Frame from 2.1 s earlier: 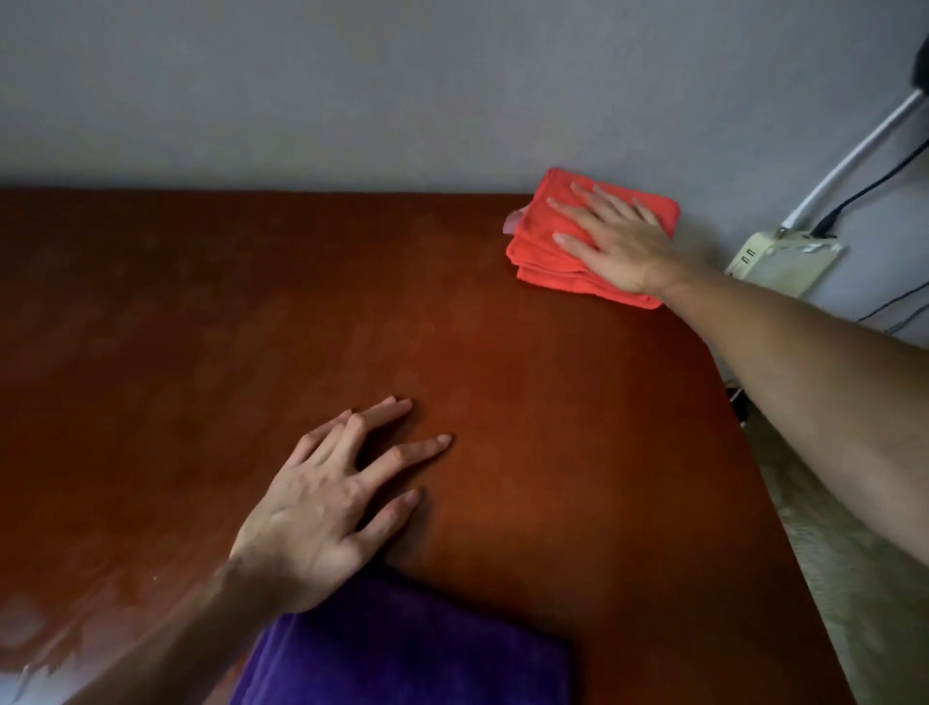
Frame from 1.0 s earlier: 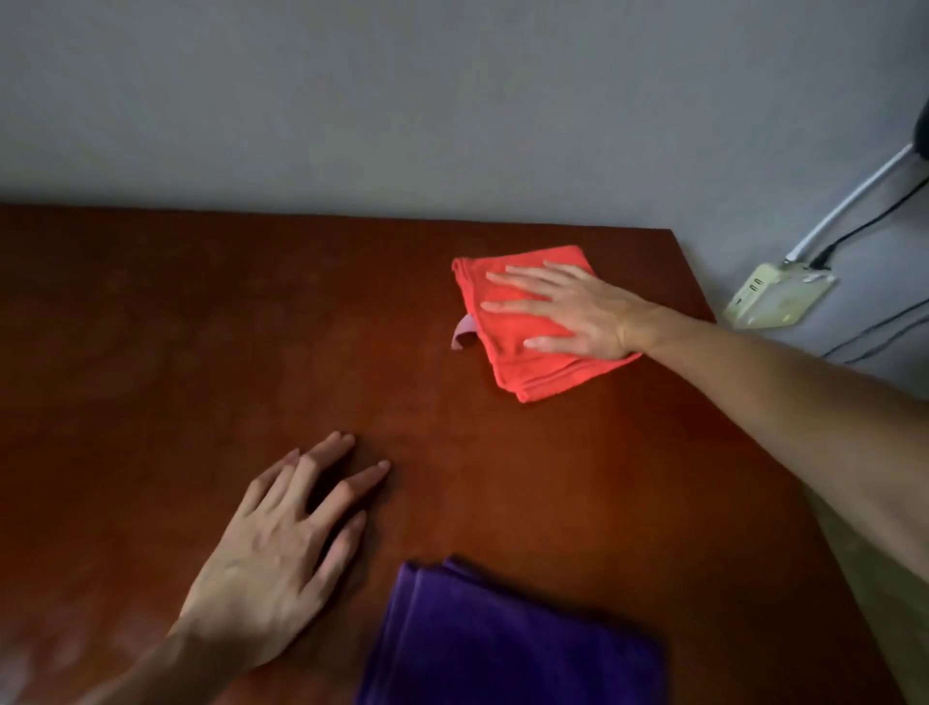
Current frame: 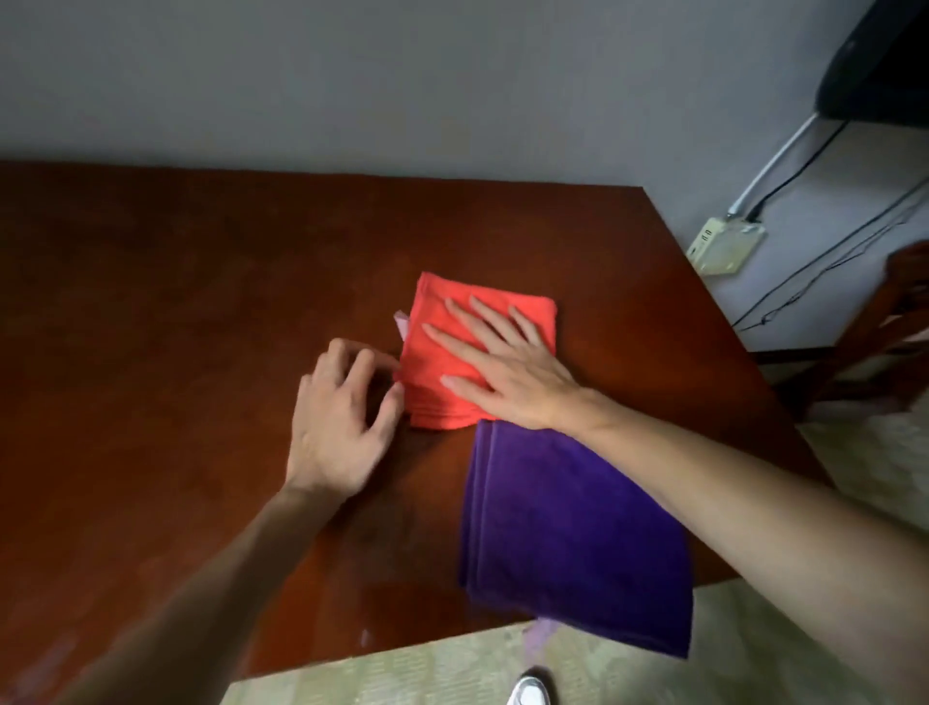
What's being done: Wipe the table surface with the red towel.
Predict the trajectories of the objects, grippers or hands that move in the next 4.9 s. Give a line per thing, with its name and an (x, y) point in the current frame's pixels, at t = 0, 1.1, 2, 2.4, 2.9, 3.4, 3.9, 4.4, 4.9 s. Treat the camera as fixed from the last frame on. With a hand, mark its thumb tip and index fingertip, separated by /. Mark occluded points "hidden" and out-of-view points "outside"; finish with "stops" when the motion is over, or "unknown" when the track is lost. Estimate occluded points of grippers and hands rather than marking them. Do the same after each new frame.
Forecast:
red folded towel: (478, 353) (413, 198) (320, 568) (319, 335) (318, 196) (260, 348) (115, 583) (186, 277) (213, 199)
left hand: (399, 389)/(395, 378) (247, 412)/(274, 379) (160, 438)/(191, 404) (157, 437)/(191, 398) (152, 410)/(179, 370) (110, 405)/(111, 391) outside outside/(17, 403) outside/(18, 394)
right hand: (450, 379)/(431, 329) (385, 209)/(374, 182) (276, 626)/(246, 539) (299, 369)/(266, 328) (281, 208)/(275, 177) (205, 362)/(223, 305) (75, 648)/(38, 563) (167, 309)/(136, 273) (167, 209)/(179, 175)

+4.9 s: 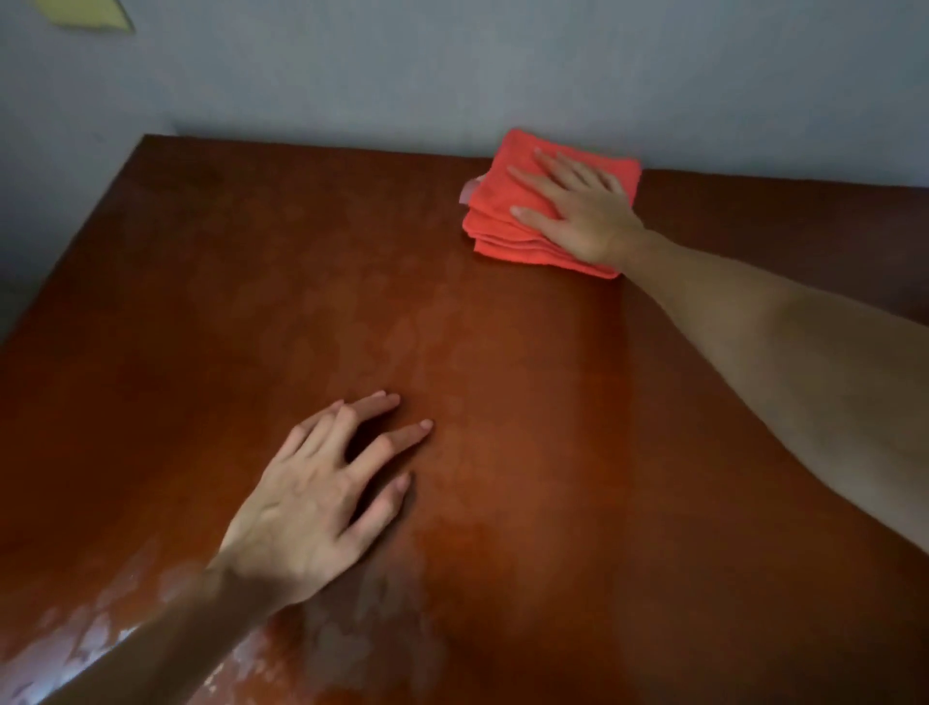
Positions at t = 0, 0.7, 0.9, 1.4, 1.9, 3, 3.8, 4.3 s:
red folded towel: (553, 202) outside (413, 655) (442, 261) (445, 196) (243, 505) (313, 177) (174, 415)
left hand: (406, 477)/(424, 424) (230, 532)/(262, 474) (245, 515)/(277, 454) (257, 469)/(287, 416) (260, 469)/(288, 412) (78, 494)/(127, 435) (93, 481)/(137, 427) outside/(25, 426)
right hand: (512, 213)/(512, 170) outside/(339, 631) (369, 694)/(333, 593) (408, 283)/(387, 237) (402, 206)/(407, 164) (229, 546)/(179, 485) (272, 189)/(280, 153) (110, 441)/(144, 358)

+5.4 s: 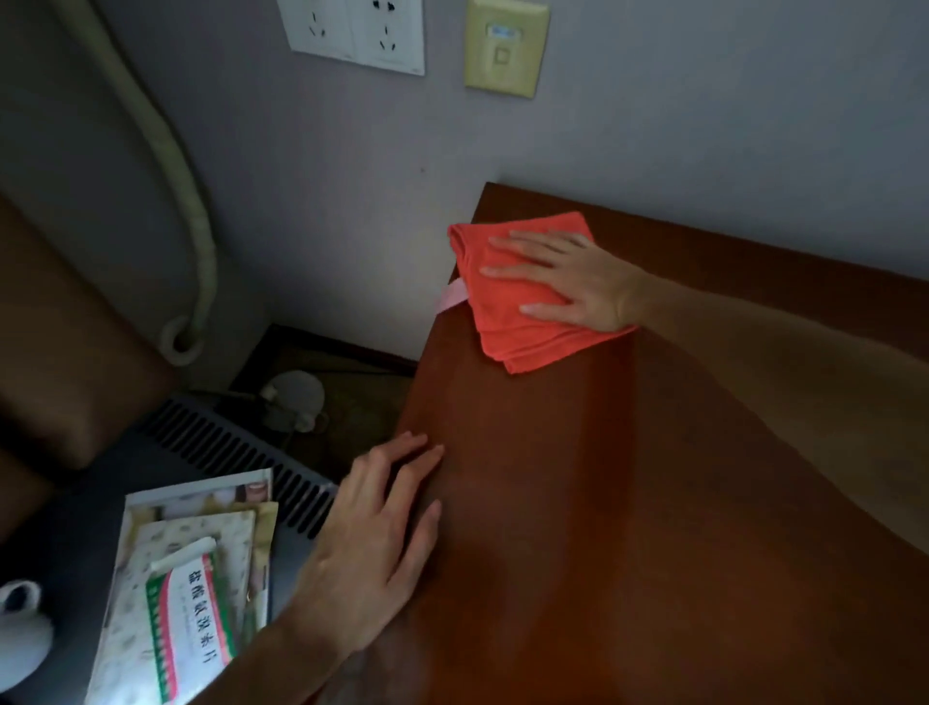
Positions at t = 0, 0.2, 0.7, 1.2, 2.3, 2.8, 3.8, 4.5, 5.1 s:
red folded towel: (539, 288) (535, 241) (515, 299) (390, 664) (449, 578) (433, 618) (536, 244) (550, 600) (606, 472)
left hand: (439, 500)/(442, 450) (437, 494)/(442, 448) (428, 495)/(427, 457) (323, 496)/(334, 469) (331, 699)/(385, 631) (283, 566)/(306, 546) (456, 468)/(465, 430) (445, 518)/(444, 502) (532, 553)/(528, 494)
right hand: (518, 306)/(486, 266) (507, 256)/(486, 217) (477, 309)/(481, 259) outside/(341, 604) outside/(492, 680) (342, 630)/(379, 526) (503, 251)/(490, 210) (477, 622)/(491, 513) (583, 503)/(541, 439)

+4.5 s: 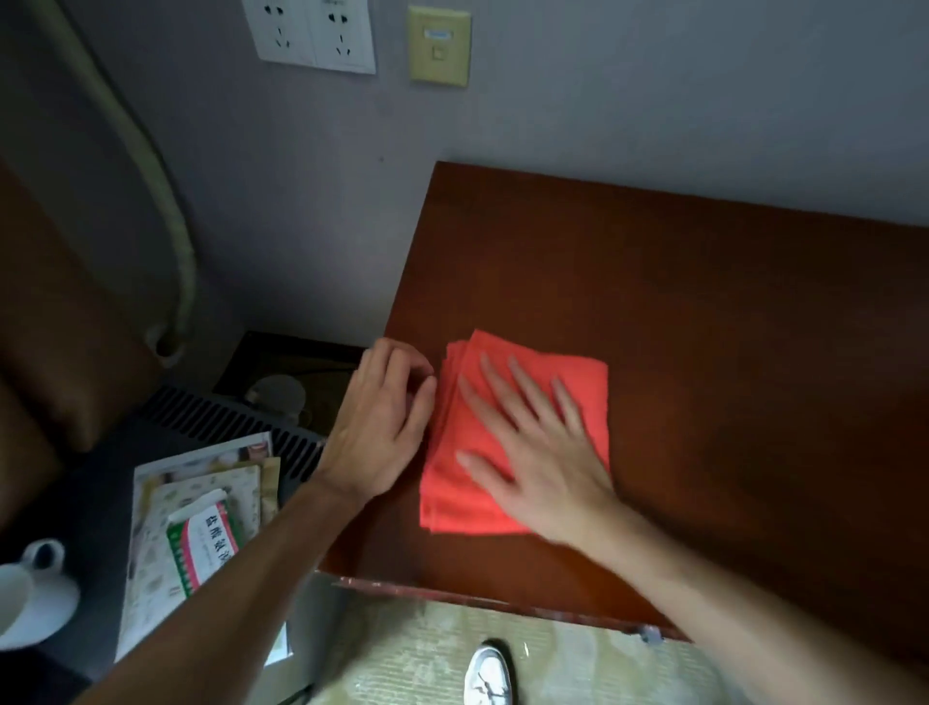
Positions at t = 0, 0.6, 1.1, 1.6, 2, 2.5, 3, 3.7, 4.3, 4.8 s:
red folded towel: (517, 436) (553, 355) (586, 210) (637, 373) (689, 526) (683, 301) (692, 230) (890, 585) (795, 290) (801, 253)
left hand: (429, 381)/(428, 379) (500, 405)/(493, 372) (526, 413)/(523, 380) (526, 416)/(520, 384) (589, 452)/(585, 425) (653, 411)/(637, 378) (655, 412)/(639, 378) (726, 462)/(694, 430) (762, 440)/(749, 404) (767, 435)/(752, 401)
right hand: (463, 456)/(466, 386) (538, 381)/(501, 339) (559, 208)/(550, 181) (594, 368)/(601, 314) (667, 554)/(628, 479) (669, 310)/(639, 271) (662, 231)/(658, 197) (847, 618)/(818, 517) (785, 296)/(750, 261) (771, 250)/(778, 220)

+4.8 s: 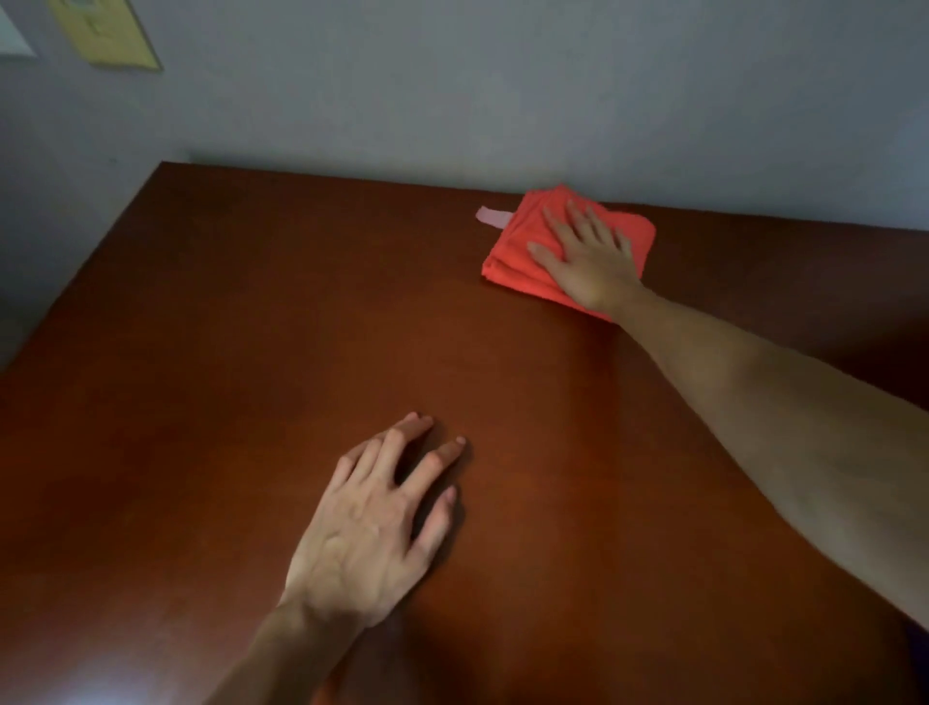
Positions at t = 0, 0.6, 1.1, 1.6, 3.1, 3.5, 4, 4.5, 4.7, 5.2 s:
red folded towel: (570, 251) outside (660, 398) (658, 241) (786, 253) (809, 272) outside outside outside outside
left hand: (449, 491)/(458, 442) (469, 554)/(457, 505) (573, 498)/(562, 448) (576, 488)/(572, 438) (790, 414)/(793, 381) (798, 413)/(799, 381) (847, 437)/(810, 413) outside outside outside
right hand: (532, 250)/(550, 214) outside/(624, 655) (645, 412)/(607, 358) (633, 238)/(630, 202) (776, 253)/(744, 220) (790, 272)/(791, 232) outside outside/(905, 315) outside/(895, 252) outside

